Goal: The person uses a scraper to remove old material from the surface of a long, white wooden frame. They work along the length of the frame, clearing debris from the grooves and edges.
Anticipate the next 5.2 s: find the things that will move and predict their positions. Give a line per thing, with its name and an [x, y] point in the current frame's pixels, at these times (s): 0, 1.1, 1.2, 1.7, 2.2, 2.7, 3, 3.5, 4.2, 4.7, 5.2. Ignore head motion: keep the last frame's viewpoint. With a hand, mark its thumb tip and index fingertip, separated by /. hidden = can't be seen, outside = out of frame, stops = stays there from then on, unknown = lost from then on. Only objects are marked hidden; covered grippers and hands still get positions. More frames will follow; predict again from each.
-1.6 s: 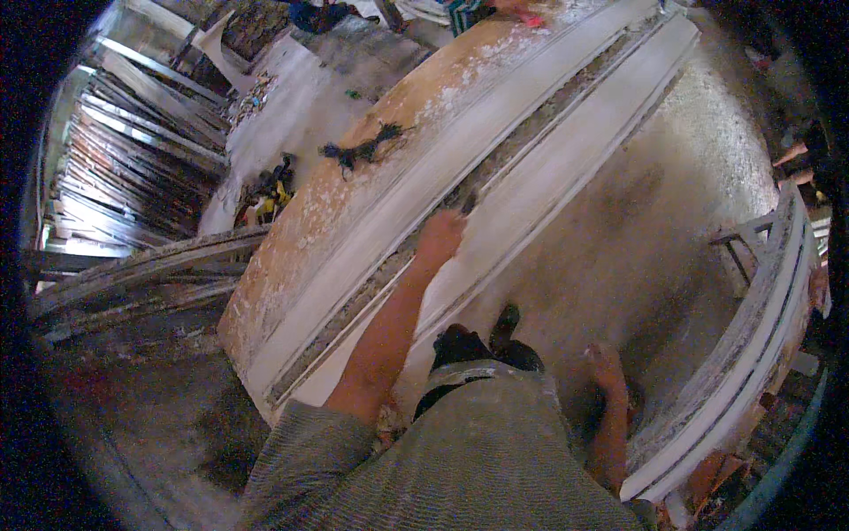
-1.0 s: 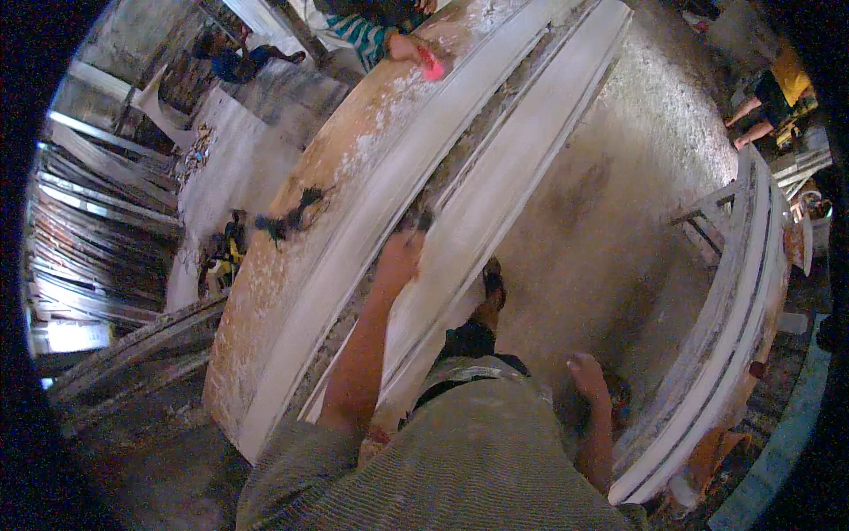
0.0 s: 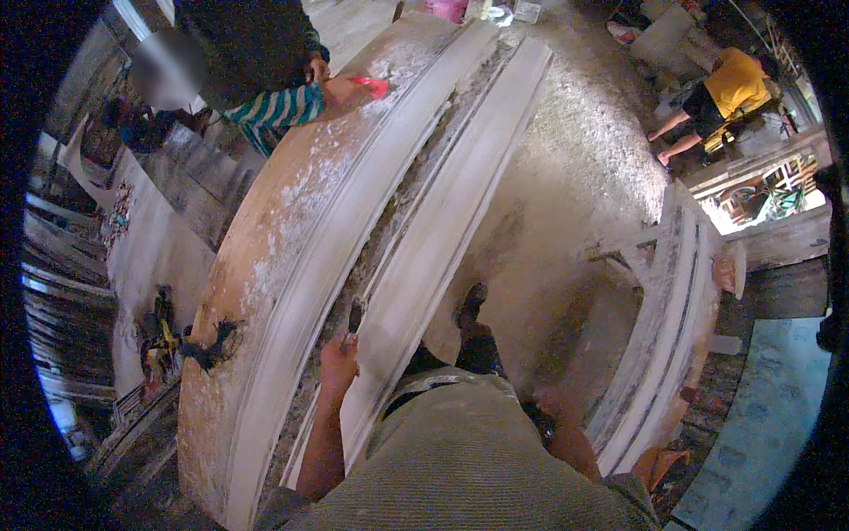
small dark hand scraper: [354, 319] [479, 87] [488, 77] [509, 51] [549, 68] [521, 57] [485, 96] [528, 77] [528, 102] [510, 114] [544, 60]
left hand: [358, 335]/[353, 338] [482, 91]/[476, 102] [491, 83]/[487, 93] [513, 58]/[505, 60] [571, 76]/[555, 70] [558, 101]/[544, 105] [572, 128]/[560, 131] [556, 114]/[547, 121] [563, 98]/[554, 102] [559, 117]/[549, 120] [575, 167]/[564, 173]
right hand: [534, 392]/[533, 386] [505, 141]/[503, 127] [509, 146]/[505, 136] [546, 109]/[539, 107] [554, 72]/[546, 79] [534, 53]/[523, 51] [496, 88]/[485, 88] [538, 67]/[530, 68] [534, 91]/[527, 91] [523, 107]/[518, 109] [553, 57]/[547, 58]

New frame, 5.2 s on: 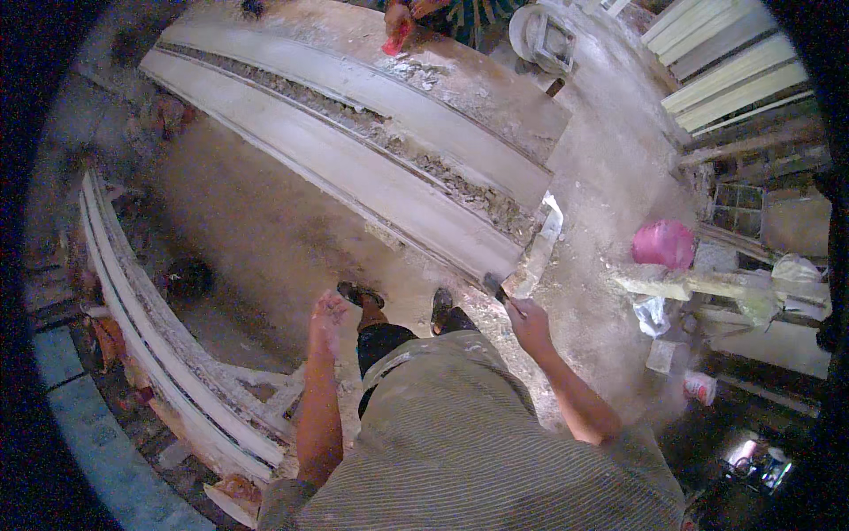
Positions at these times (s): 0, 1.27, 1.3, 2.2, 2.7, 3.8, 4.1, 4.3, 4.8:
small dark hand scraper: [497, 289] [490, 282] [490, 283] [453, 268] [334, 187] [420, 246] [321, 176] [264, 144] [335, 189]
left hand: [327, 296]/[332, 289] [473, 282]/[472, 279] [474, 282]/[473, 279] [343, 235]/[343, 231] [281, 256]/[288, 252] [258, 209]/[269, 206] [267, 203]/[277, 201] [258, 191]/[269, 190] [235, 237]/[243, 233]
right hand: [504, 304]/[506, 299] [486, 377]/[494, 373] [488, 375]/[496, 371] [458, 283]/[459, 267] [357, 201]/[355, 193] [430, 255]/[421, 239] [340, 185]/[337, 174] [283, 152]/[284, 145] [348, 198]/[345, 190]

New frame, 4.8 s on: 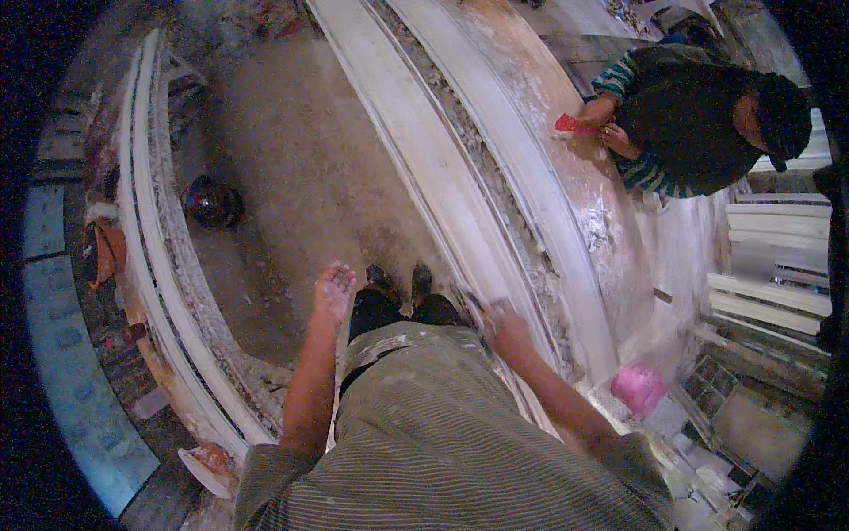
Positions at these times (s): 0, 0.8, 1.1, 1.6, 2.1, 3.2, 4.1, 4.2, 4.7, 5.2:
small dark hand scraper: [475, 301] [426, 192] [383, 91] [424, 162] [384, 124] [376, 98] [338, 36] [318, 7] [319, 12] outside
left hand: [330, 264]/[339, 261] [285, 207]/[292, 205] [294, 184]/[302, 184] [339, 145]/[353, 147] [298, 113]/[314, 110] [280, 101]/[290, 101] [259, 92]/[266, 92] [268, 72]/[275, 74] [253, 60]/[260, 62] [250, 21]/[258, 22]
right hand: [485, 322]/[484, 308] [439, 208]/[439, 196] [388, 101]/[396, 99] [422, 180]/[430, 181] [392, 139]/[397, 130] [377, 110]/[385, 102] [340, 41]/[346, 42] [322, 13]/[327, 15] [320, 14]/[325, 17] outside

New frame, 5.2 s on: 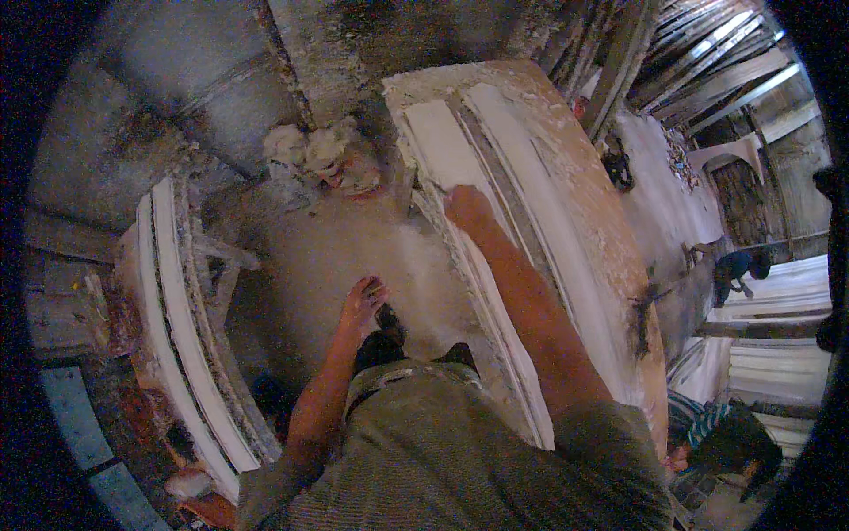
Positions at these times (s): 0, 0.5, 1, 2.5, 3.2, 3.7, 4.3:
small dark hand scraper: [439, 190] [481, 275] [414, 147] [417, 112] [456, 98] [443, 102] [445, 107]
left hand: [362, 283]/[372, 281] [324, 285]/[332, 282] [321, 219]/[330, 217] [323, 153]/[331, 155] [312, 153]/[319, 156] [312, 150]/[320, 152] [311, 146]/[322, 148]
right hand: [447, 205]/[456, 208] [483, 286]/[490, 284] [418, 161]/[425, 165] [434, 123]/[434, 120] [459, 104]/[464, 107] [455, 106]/[457, 108] [456, 114]/[459, 117]

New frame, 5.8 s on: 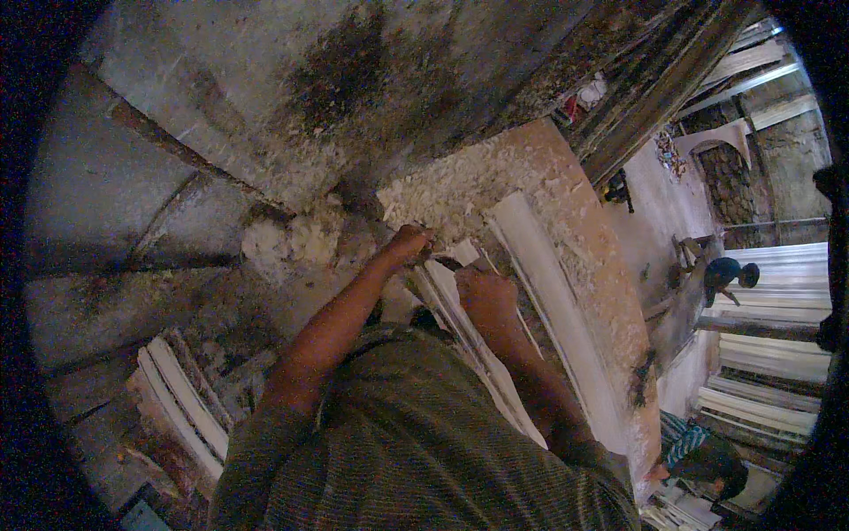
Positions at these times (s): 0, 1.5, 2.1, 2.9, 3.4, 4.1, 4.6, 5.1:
small dark hand scraper: [448, 264] [455, 248] [447, 248] [489, 270] [532, 226] [532, 306] [537, 296] [511, 260]
left hand: [434, 234]/[428, 247] [473, 296]/[470, 270] [476, 290]/[469, 270] [402, 229]/[407, 226] [447, 238]/[445, 219] [405, 177]/[392, 168] [415, 240]/[395, 234] [403, 230]/[395, 224]
right hand: [460, 280]/[467, 277] [465, 250]/[477, 253] [464, 260]/[469, 260] [487, 286]/[486, 279] [526, 253]/[527, 246] [537, 324]/[539, 320] [542, 312]/[543, 312] [511, 281]/[513, 282]

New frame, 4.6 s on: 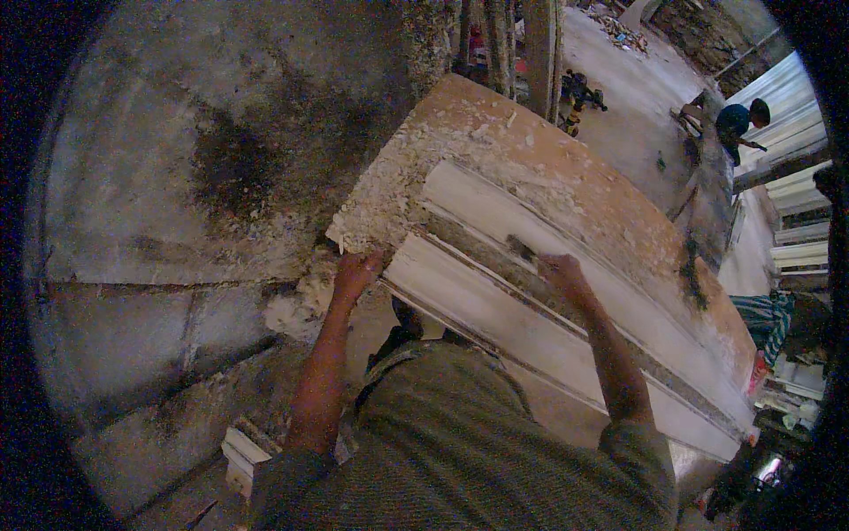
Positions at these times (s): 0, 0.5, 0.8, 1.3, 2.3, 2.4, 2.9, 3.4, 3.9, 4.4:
small dark hand scraper: [523, 251] [477, 229] [545, 268] [564, 283] [508, 253] [431, 206] [475, 229] [474, 227] [487, 234] [441, 208]
left hand: [381, 257]/[367, 259] [375, 251]/[368, 249] [322, 235]/[326, 234] [333, 246]/[331, 244] [324, 289]/[324, 286] [336, 277]/[337, 272] [340, 292]/[342, 287] [434, 215]/[423, 207] [422, 185]/[420, 171] [421, 211]/[428, 203]
right hand: [534, 265]/[538, 264] [485, 250]/[492, 248] [554, 283]/[554, 282] [570, 298]/[571, 292] [537, 276]/[525, 259] [465, 224]/[461, 212] [492, 241]/[491, 225] [475, 241]/[484, 235] [462, 267]/[484, 246] [501, 344]/[516, 335]

